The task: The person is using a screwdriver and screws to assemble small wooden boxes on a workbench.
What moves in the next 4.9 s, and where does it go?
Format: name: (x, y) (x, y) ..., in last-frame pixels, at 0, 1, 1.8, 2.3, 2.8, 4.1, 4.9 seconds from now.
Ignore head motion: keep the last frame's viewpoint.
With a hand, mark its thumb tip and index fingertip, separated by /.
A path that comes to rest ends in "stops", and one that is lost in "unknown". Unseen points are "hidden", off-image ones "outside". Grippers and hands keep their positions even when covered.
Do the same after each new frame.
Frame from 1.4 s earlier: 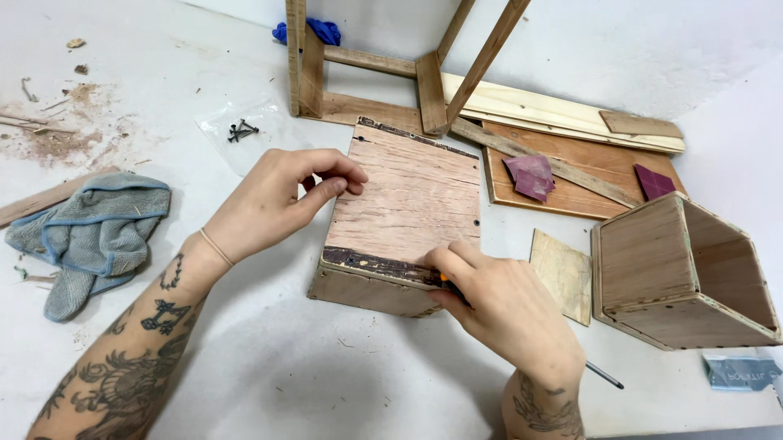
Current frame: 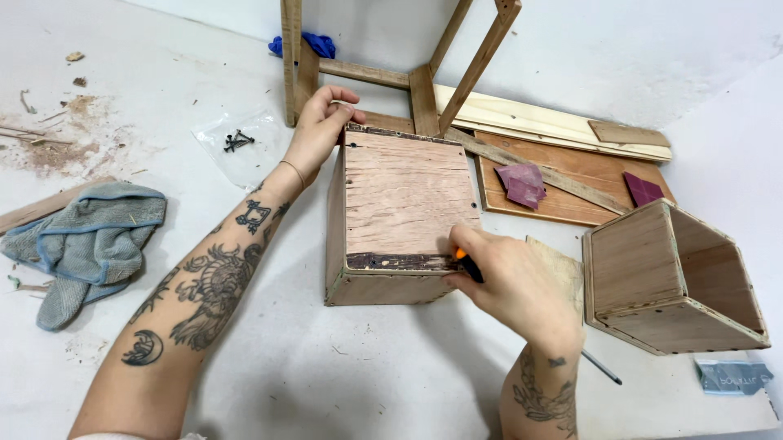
plywood box with dark-edged panel: (401, 214) (405, 232) (407, 231) (401, 240) (434, 240) (427, 242) (427, 242)
black and orange screwdriver: (471, 266) (522, 205) (520, 285) (516, 247) (515, 190) hidden (562, 270)
small black screw: hidden hidden (349, 131) (330, 178) hidden (388, 288) (390, 287)
left hand: (347, 108)/(353, 98) (321, 223)/(332, 222) (350, 116)/(355, 113) (329, 165)/(338, 156) (376, 290)/(386, 285) (394, 297)/(398, 280) (394, 297)/(390, 287)
right hand: (455, 287)/(457, 261) (485, 221)/(515, 201) (503, 299)/(509, 275) (499, 270)/(506, 240) (496, 199)/(511, 180) unknown

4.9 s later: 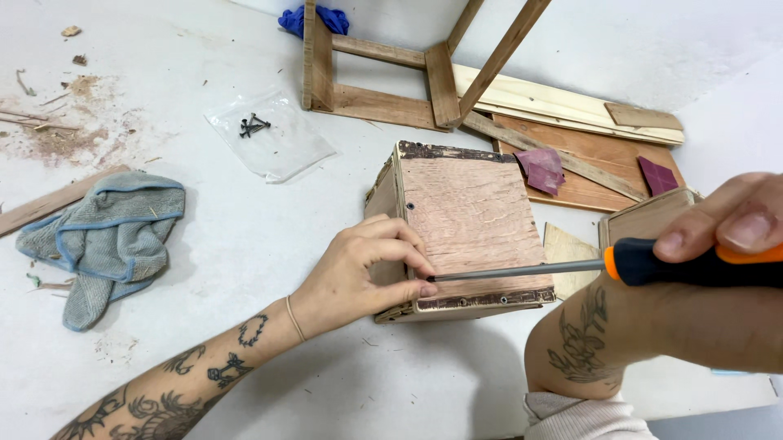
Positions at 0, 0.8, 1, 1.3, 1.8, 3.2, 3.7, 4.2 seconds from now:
black and orange screwdriver: (618, 263) (603, 242) (595, 231) (593, 229) (584, 220) (580, 228) (588, 236) (569, 232)
right hand: outside/(748, 233) outside/(749, 136) (624, 292)/(759, 77) (723, 245)/(779, 81) (653, 214)/(720, 72) outside (750, 283)/(745, 162) (763, 210)/outside

